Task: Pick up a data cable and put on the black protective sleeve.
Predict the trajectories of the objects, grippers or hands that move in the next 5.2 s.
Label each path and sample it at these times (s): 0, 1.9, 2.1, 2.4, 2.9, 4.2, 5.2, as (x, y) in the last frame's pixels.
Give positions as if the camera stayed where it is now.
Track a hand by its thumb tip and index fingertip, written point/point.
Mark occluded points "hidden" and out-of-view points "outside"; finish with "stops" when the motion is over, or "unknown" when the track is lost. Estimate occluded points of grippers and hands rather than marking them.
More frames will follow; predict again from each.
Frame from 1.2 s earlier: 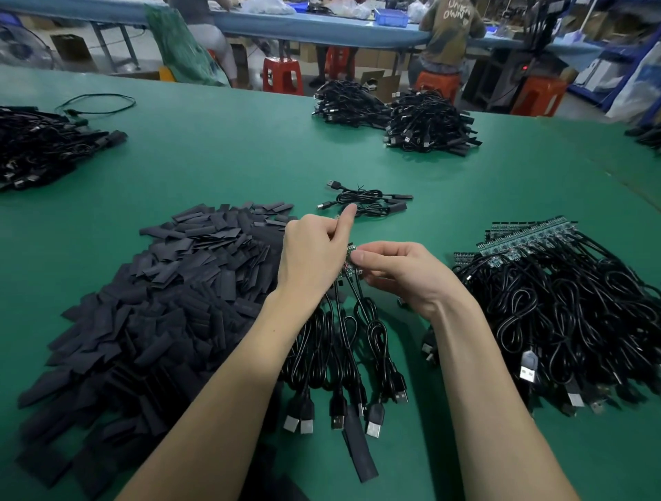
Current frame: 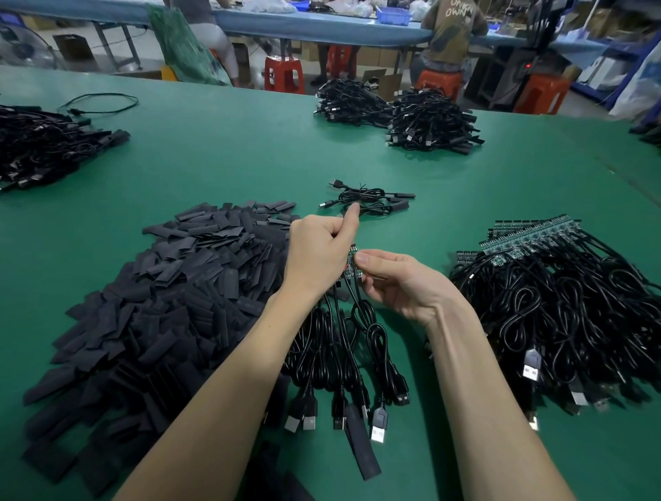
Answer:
black coiled USB cable: (376, 343) hidden (389, 302) (382, 293) (375, 292) (346, 298) (329, 276)
flat black protective sleeve: hidden hidden (341, 193) (414, 218) (421, 207) (406, 239) (385, 226)
right hand: (353, 262)/(354, 258) (308, 232)/(307, 236) (328, 202)/(344, 201) (409, 213)/(413, 201) (417, 208)/(410, 201) (405, 242)/(402, 230) (381, 232)/(380, 219)

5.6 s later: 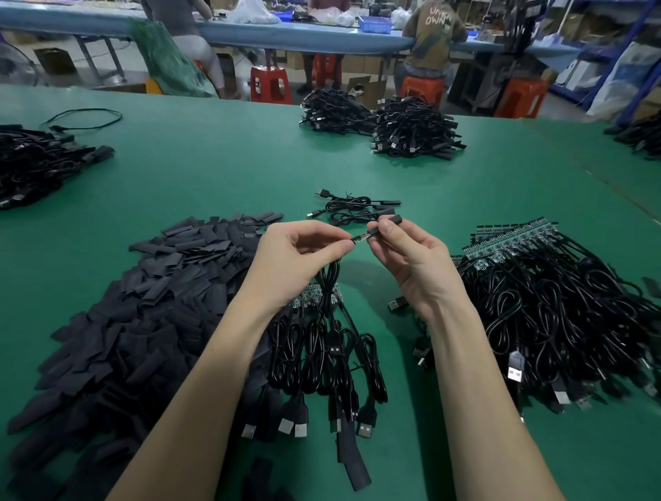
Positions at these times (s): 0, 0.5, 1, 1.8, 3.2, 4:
black coiled USB cable: (328, 281) (330, 281) (334, 279) (361, 251) (350, 220) (350, 220)
flat black protective sleeve: (385, 225) (374, 228) (367, 226) (398, 215) (388, 213) (388, 213)
left hand: (350, 248)/(351, 239) (354, 247)/(355, 237) (354, 241)/(351, 232) (364, 266)/(354, 246) (337, 237)/(318, 282) (350, 231)/(316, 270)
right hand: (380, 226)/(379, 221) (372, 228)/(364, 225) (363, 226)/(366, 209) (395, 215)/(408, 203) (337, 268)/(343, 269) (341, 271)/(339, 270)

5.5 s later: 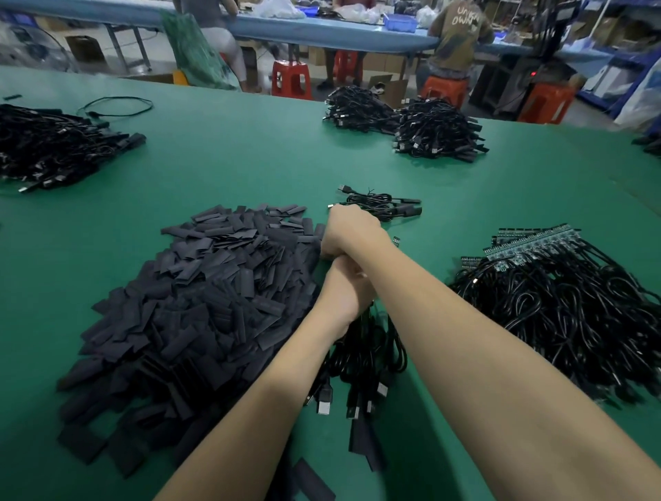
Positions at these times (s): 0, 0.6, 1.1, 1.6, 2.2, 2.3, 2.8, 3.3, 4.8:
black coiled USB cable: (393, 344) (386, 329) (383, 328) (383, 329) (382, 328) (382, 328) (379, 335) (377, 337) (374, 322)
flat black protective sleeve: hidden (410, 229) (401, 243) (423, 240) (423, 226) (422, 226) (426, 236) (424, 243) (412, 244)
left hand: (372, 272)/(379, 258) (388, 260)/(384, 255) (389, 265)/(389, 258) (389, 265)/(390, 260) (392, 264)/(393, 260) (393, 265)/(393, 261) (394, 277)/(397, 273) (395, 286)/(397, 283) (390, 265)/(390, 261)
right hand: (329, 245)/(332, 227) (406, 235)/(412, 239) (393, 253)/(403, 247) (414, 235)/(423, 227) (419, 232)/(420, 215) (418, 234)/(419, 217) (426, 244)/(424, 224) (425, 250)/(418, 231) (407, 244)/(404, 241)

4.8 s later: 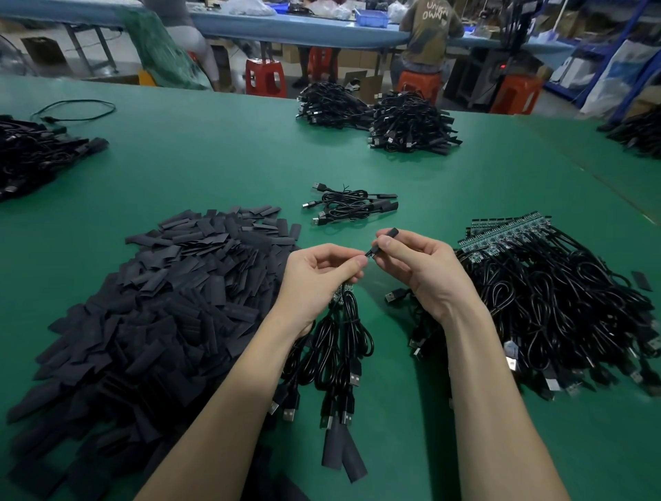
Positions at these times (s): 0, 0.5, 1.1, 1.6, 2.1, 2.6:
black coiled USB cable: (351, 322) (352, 322) (352, 320) (361, 298) (367, 190) (350, 201)
flat black protective sleeve: (385, 240) (375, 243) (365, 236) (403, 212) (408, 181) (395, 204)
left hand: (365, 262)/(365, 258) (362, 260)/(360, 255) (361, 258)/(354, 253) (380, 274)/(368, 256) (356, 191)/(367, 184) (352, 213)/(349, 208)
right hand: (380, 240)/(377, 237) (369, 246)/(364, 242) (362, 239)/(366, 222) (397, 212)/(407, 201) (399, 230)/(400, 227) (368, 257)/(365, 260)

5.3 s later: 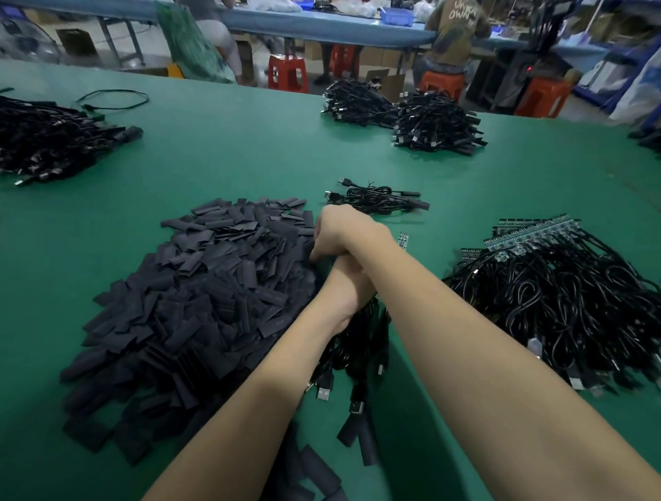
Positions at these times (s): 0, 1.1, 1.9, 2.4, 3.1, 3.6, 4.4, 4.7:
black coiled USB cable: (380, 331) (381, 313) (382, 313) (381, 311) (381, 312) (380, 311) (365, 309) (364, 312)
flat black protective sleeve: hidden (433, 231) (404, 237) (414, 241) (432, 219) (432, 223) (423, 233) (422, 239)
left hand: (363, 275)/(374, 258) (401, 262)/(395, 252) (401, 263)/(398, 257) (399, 263)/(399, 254) (396, 262)/(398, 253) (397, 262)/(401, 255) (386, 269)/(392, 262) (387, 272)/(392, 266)
right hand: (310, 258)/(321, 242) (421, 229)/(424, 220) (397, 246)/(403, 218) (408, 242)/(397, 238) (432, 224)/(431, 210) (433, 227)/(431, 213) (422, 235)/(421, 219) (419, 241)/(410, 224)

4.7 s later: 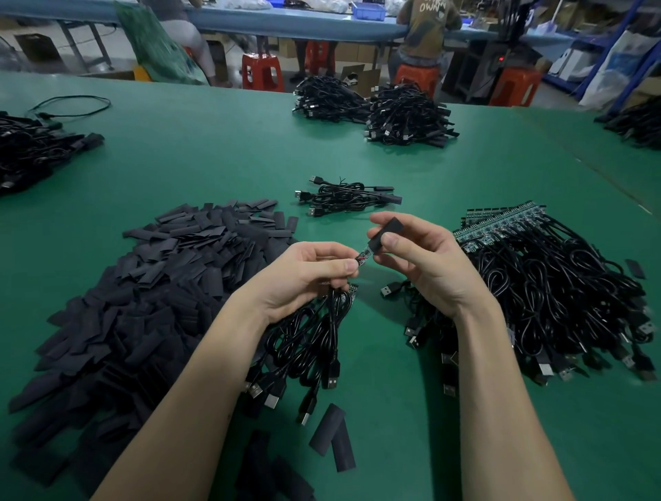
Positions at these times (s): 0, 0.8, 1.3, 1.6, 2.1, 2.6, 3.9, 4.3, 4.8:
black coiled USB cable: (336, 313) (334, 299) (334, 300) (334, 302) (335, 301) (337, 299) (337, 296) (343, 290) (362, 219)
flat black protective sleeve: (385, 234) (386, 225) (381, 225) (385, 230) (381, 231) (379, 231) (367, 230) (379, 224) (419, 197)
left hand: (355, 271)/(360, 264) (363, 251)/(359, 244) (364, 250)/(362, 246) (366, 253)/(364, 248) (370, 251)/(366, 245) (368, 253)/(361, 242) (360, 247)/(354, 242) (371, 254)/(355, 239) (352, 228)/(363, 220)
right hand: (383, 237)/(373, 220) (379, 225)/(373, 225) (376, 224)/(368, 224) (382, 234)/(376, 225) (377, 233)/(369, 228) (375, 230)/(367, 228) (373, 222)/(371, 209) (381, 217)/(385, 206) (416, 207)/(442, 201)

